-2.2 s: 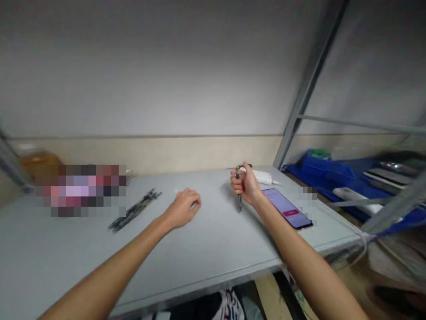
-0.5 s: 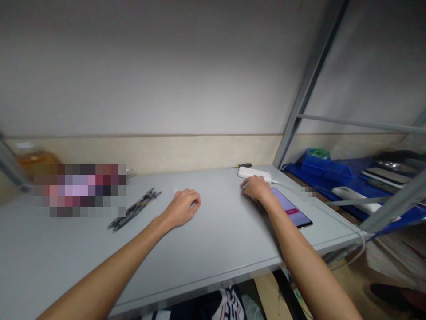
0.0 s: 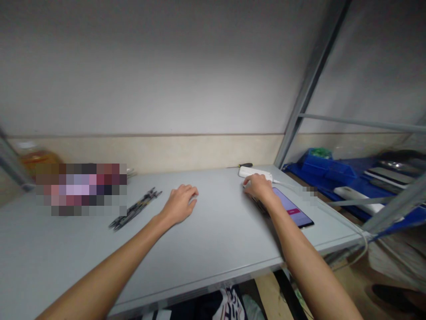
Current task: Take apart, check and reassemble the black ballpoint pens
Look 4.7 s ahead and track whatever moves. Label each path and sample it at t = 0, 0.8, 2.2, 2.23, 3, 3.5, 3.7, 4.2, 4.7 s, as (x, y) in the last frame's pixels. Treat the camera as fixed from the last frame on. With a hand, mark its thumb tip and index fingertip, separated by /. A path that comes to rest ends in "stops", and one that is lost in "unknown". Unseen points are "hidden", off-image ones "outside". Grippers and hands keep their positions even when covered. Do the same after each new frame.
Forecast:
black ballpoint pen: hidden hidden hidden hidden (207, 181) (206, 185) (207, 188) (209, 201) (206, 200)
left hand: (196, 200)/(198, 198) (158, 196)/(162, 191) (196, 198)/(197, 201) (199, 200)/(201, 200) (193, 188)/(195, 185) (197, 187)/(195, 190) (201, 190)/(201, 190) (202, 197)/(202, 199) (197, 197)/(197, 202)
right hand: (246, 191)/(244, 185) (230, 187)/(228, 186) (216, 200)/(214, 194) (213, 202)/(212, 195) (223, 177)/(223, 176) (214, 192)/(213, 186) (216, 191)/(216, 192) (207, 211)/(220, 214) (210, 202)/(212, 204)

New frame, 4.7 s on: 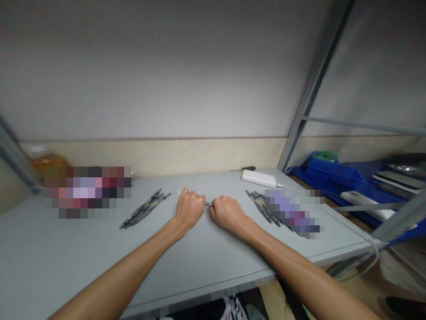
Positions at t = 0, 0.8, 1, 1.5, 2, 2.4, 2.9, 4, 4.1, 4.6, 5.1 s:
black ballpoint pen: (208, 204) (206, 202) (211, 196) (210, 198) (209, 191) (206, 189) (205, 183) (203, 184) (202, 183) (190, 181) (192, 181)
left hand: (199, 200)/(200, 205) (202, 206)/(202, 211) (212, 199)/(208, 197) (209, 194)/(199, 207) (203, 193)/(201, 191) (200, 187)/(197, 192) (194, 184)/(192, 185) (189, 178)/(188, 191) (187, 178)/(187, 191) (180, 177)/(180, 189) (182, 178)/(181, 189)
right hand: (212, 206)/(215, 208) (213, 197)/(213, 199) (216, 193)/(218, 196) (212, 193)/(216, 197) (214, 192)/(220, 191) (213, 194)/(214, 190) (220, 185)/(220, 184) (222, 185)/(223, 182) (223, 184)/(223, 181) (231, 178)/(230, 175) (228, 181)/(228, 176)

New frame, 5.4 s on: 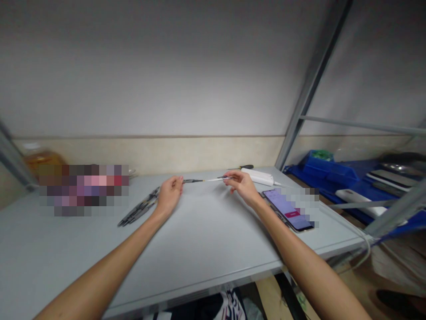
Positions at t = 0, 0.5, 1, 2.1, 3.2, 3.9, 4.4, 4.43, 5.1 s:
black ballpoint pen: (196, 180) (203, 184) (207, 184) (206, 184) (208, 190) (206, 195) (212, 198) (212, 198) (211, 190)
left hand: (183, 177)/(182, 187) (193, 181)/(191, 186) (195, 185)/(192, 184) (198, 186)/(194, 187) (201, 192)/(198, 199) (204, 192)/(197, 205) (209, 200)/(209, 202) (209, 200)/(208, 202) (202, 194)/(200, 196)
right hand: (225, 181)/(225, 177) (218, 186)/(218, 183) (222, 176)/(224, 194) (216, 189)/(217, 182) (218, 183)/(220, 193) (209, 199)/(210, 193) (212, 197)/(216, 199) (212, 197)/(216, 200) (213, 194)/(219, 192)

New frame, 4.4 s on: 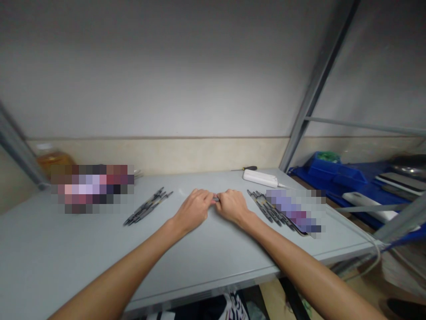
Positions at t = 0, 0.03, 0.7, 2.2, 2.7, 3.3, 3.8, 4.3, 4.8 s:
black ballpoint pen: (216, 199) (216, 199) (214, 191) (246, 195) (247, 193) (231, 187) (240, 191) (247, 191) (248, 191)
left hand: (212, 201)/(212, 203) (212, 201)/(212, 203) (206, 195)/(203, 197) (209, 204)/(207, 207) (209, 205)/(207, 208) (208, 206)/(207, 208) stops
right hand: (215, 198)/(219, 201) (215, 199)/(219, 201) (217, 195)/(222, 193) (247, 168)/(252, 181) (249, 165)/(251, 180) (229, 188)/(232, 191) (242, 194)/(245, 193) (250, 197)/(249, 192) (249, 197)/(248, 191)

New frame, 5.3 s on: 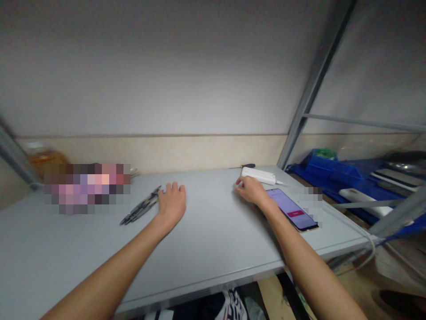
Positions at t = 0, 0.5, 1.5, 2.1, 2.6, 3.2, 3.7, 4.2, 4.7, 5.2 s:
black ballpoint pen: (148, 209) (147, 209) (145, 215) (181, 208) (207, 183) (208, 192) (215, 199) (212, 199) (206, 194) (206, 193)
left hand: (178, 196)/(181, 192) (176, 195)/(180, 191) (173, 194)/(179, 190) (210, 203)/(220, 201) (194, 188)/(195, 186) (203, 190)/(205, 190) (211, 202)/(208, 203) (211, 200)/(208, 207) (201, 192)/(204, 195) (200, 191)/(202, 198)
right hand: (236, 188)/(237, 184) (230, 191)/(230, 188) (228, 194)/(227, 192) (210, 201)/(212, 204) (223, 179)/(225, 187) (217, 194)/(214, 195) (213, 202)/(218, 211) (215, 199)/(217, 200) (210, 196)/(210, 198) (211, 197)/(213, 199)

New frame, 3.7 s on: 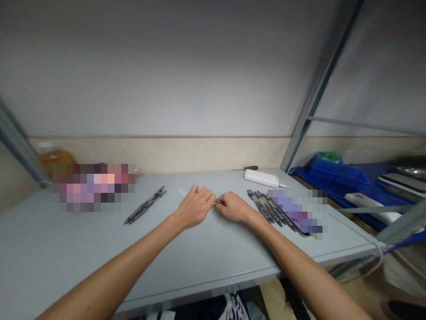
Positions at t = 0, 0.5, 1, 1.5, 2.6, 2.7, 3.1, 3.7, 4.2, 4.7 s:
black ballpoint pen: (218, 201) (214, 200) (208, 195) (208, 195) (209, 190) (210, 192) (210, 192) (209, 185) stops
left hand: (213, 204)/(210, 204) (213, 201)/(210, 209) (203, 194)/(206, 196) (202, 192)/(204, 199) (202, 192)/(203, 188) (203, 194)/(203, 194) (202, 192)/(198, 203) (199, 186)/(196, 186) stops
right hand: (215, 204)/(220, 212) (217, 201)/(219, 202) (212, 197)/(212, 199) (213, 198)/(215, 200) (221, 191)/(222, 199) (222, 192)/(224, 201) (219, 192)/(219, 196) (223, 187)/(222, 179) (224, 183)/(224, 180) (225, 181)/(225, 185)

